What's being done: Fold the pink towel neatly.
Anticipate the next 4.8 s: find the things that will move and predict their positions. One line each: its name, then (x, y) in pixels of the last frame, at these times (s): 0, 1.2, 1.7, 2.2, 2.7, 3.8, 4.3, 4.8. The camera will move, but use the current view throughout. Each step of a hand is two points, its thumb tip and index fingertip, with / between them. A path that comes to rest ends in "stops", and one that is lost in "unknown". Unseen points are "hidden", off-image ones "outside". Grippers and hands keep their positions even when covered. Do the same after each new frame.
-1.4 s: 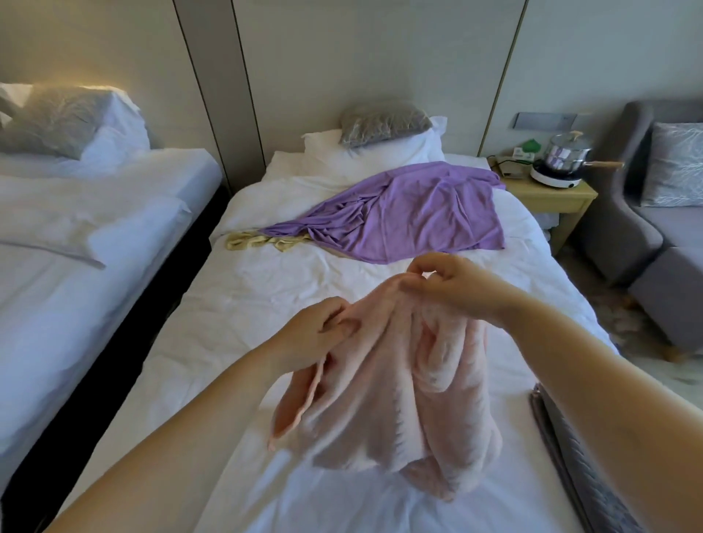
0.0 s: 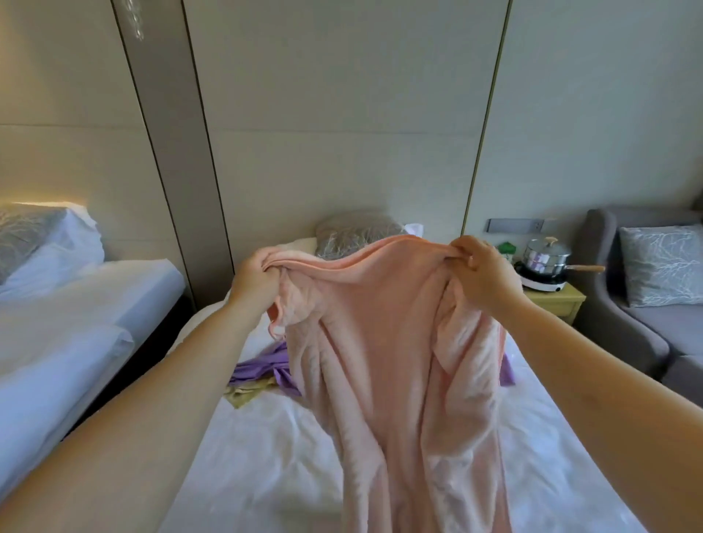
pink herringbone towel: (401, 368) outside outside outside outside outside outside outside
left hand: (269, 268)/(287, 251) outside outside outside outside outside outside outside
right hand: (453, 253)/(450, 249) outside outside outside outside outside outside (308, 507)/(310, 499)

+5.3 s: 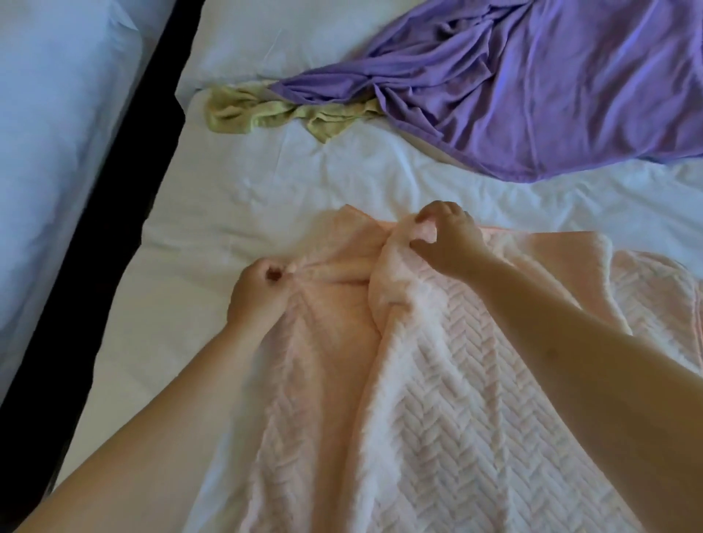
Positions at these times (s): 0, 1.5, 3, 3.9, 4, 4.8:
pink herringbone towel: (494, 412) (434, 383) outside outside outside outside
left hand: (291, 269)/(287, 272) (297, 264)/(264, 245) outside outside outside outside
right hand: (412, 240)/(419, 219) (366, 239)/(365, 219) outside/(262, 497) outside outside outside

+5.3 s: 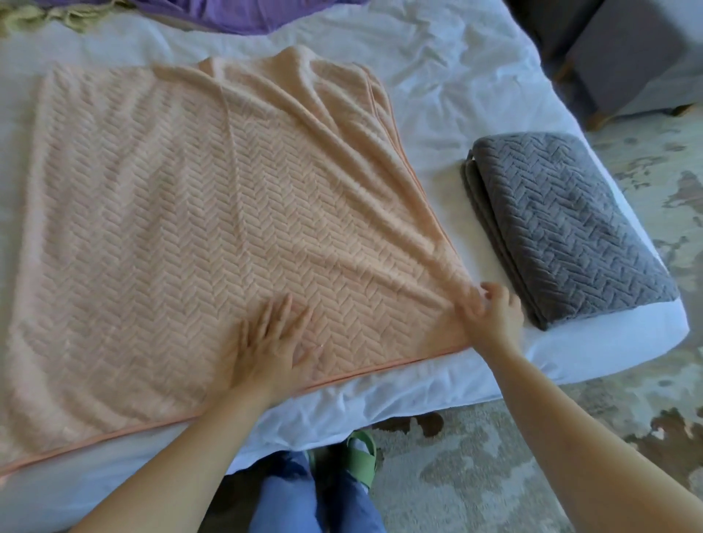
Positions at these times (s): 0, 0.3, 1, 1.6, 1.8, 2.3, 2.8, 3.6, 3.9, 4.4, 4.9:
pink herringbone towel: (225, 242) (229, 225) (242, 196) (281, 174) (283, 165) (286, 158) (279, 135) (249, 169) (239, 182) (240, 211) (243, 230)
left hand: (320, 345)/(306, 299) (312, 266)/(304, 232) (280, 173)/(277, 158) (286, 56)/(274, 51) (297, 64)/(286, 70) (294, 59)/(287, 51) (307, 67)/(309, 58) (289, 142)/(279, 127) (317, 198)/(316, 178) (327, 255)/(326, 224) (333, 352)/(324, 308)
right hand: (461, 301)/(480, 289) (359, 262)/(364, 233) (389, 166)/(393, 162) (358, 67)/(366, 77) (348, 75)/(358, 77) (371, 52)/(375, 61) (334, 49)/(334, 34) (368, 132)/(380, 113) (398, 180)/(422, 174) (460, 240)/(464, 251) (463, 308)/(480, 298)

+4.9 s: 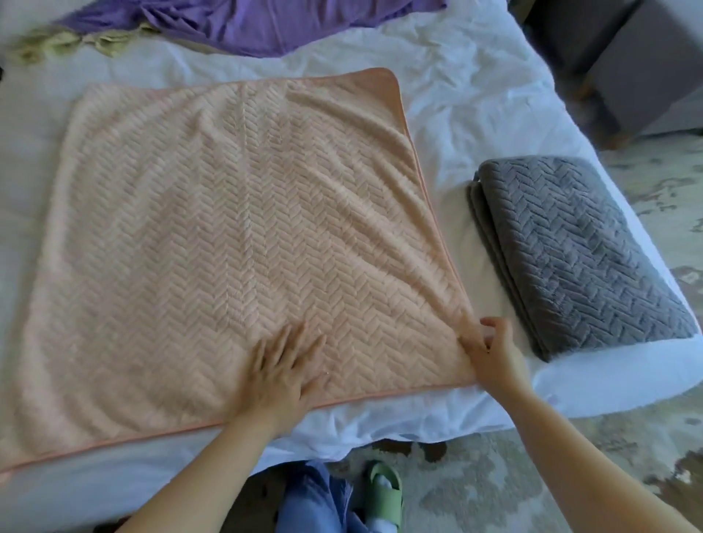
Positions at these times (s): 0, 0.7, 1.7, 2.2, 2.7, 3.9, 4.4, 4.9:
pink herringbone towel: (242, 247) (241, 249) (251, 141) (273, 153) (285, 150) (274, 139) (259, 140) (250, 141)
left hand: (323, 375)/(318, 328) (241, 386)/(244, 367) (208, 65)/(208, 62) (258, 95)/(254, 88) (289, 90)/(289, 87) (343, 123)/(341, 103) (221, 180)/(208, 172) (125, 203)/(102, 179)
right hand: (461, 334)/(480, 325) (471, 336)/(460, 325) (404, 67)/(404, 68) (384, 89)/(391, 84) (393, 83)/(396, 86) (419, 147)/(424, 158) (352, 165)/(361, 149) (241, 159)/(251, 155)

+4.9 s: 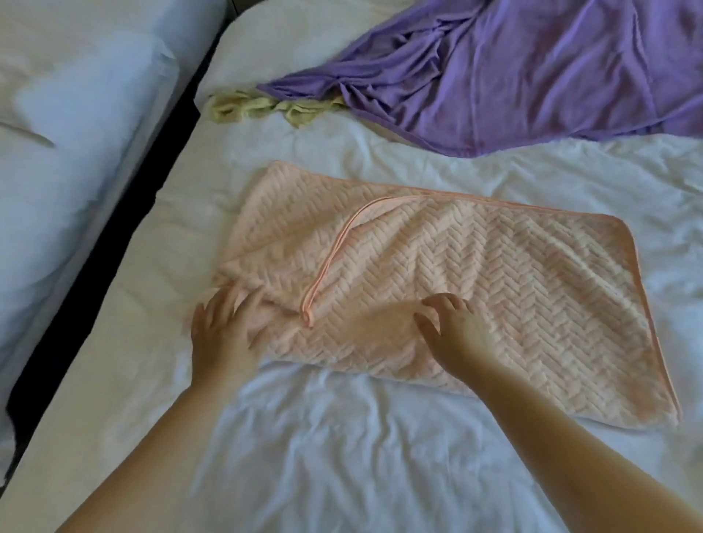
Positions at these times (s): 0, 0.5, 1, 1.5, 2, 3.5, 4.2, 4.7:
pink herringbone towel: (434, 291) (379, 280) (371, 278) (349, 265) (355, 265) (394, 276) (423, 272) (409, 275)
left hand: (277, 329)/(262, 294) (241, 207)/(245, 210) (241, 216)/(238, 231) (233, 254)/(225, 271) (210, 267)/(200, 261) (396, 228)/(397, 206) (518, 295)/(523, 262) (495, 323)/(495, 287)
right hand: (417, 310)/(424, 296) (295, 252)/(320, 198) (302, 197)/(320, 190) (304, 193)/(315, 170) (308, 237)/(319, 212) (502, 232)/(509, 212) (625, 313)/(646, 320) (631, 368)/(663, 360)

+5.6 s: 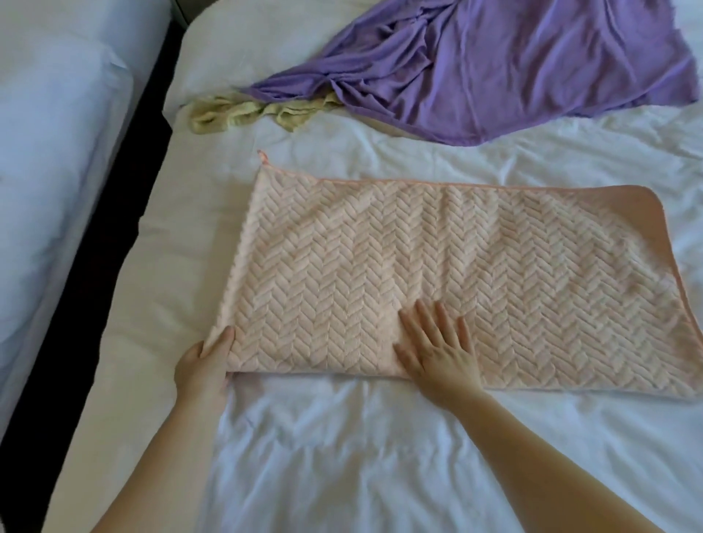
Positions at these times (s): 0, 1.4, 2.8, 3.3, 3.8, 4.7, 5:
pink herringbone towel: (450, 280) (476, 276) (374, 266) (376, 268) (374, 277) (459, 273) (474, 274)
left hand: (232, 328)/(230, 332) (677, 231)/(609, 227) (410, 205)/(417, 176) (300, 285)/(267, 262) (249, 316)/(238, 309) (464, 383)/(434, 305) (402, 353)/(404, 298)
right hand: (401, 343)/(407, 305) (613, 355)/(621, 345) (483, 310)/(480, 272) (407, 327)/(409, 287) (388, 340)/(384, 303) (483, 314)/(488, 324) (541, 269)/(539, 264)

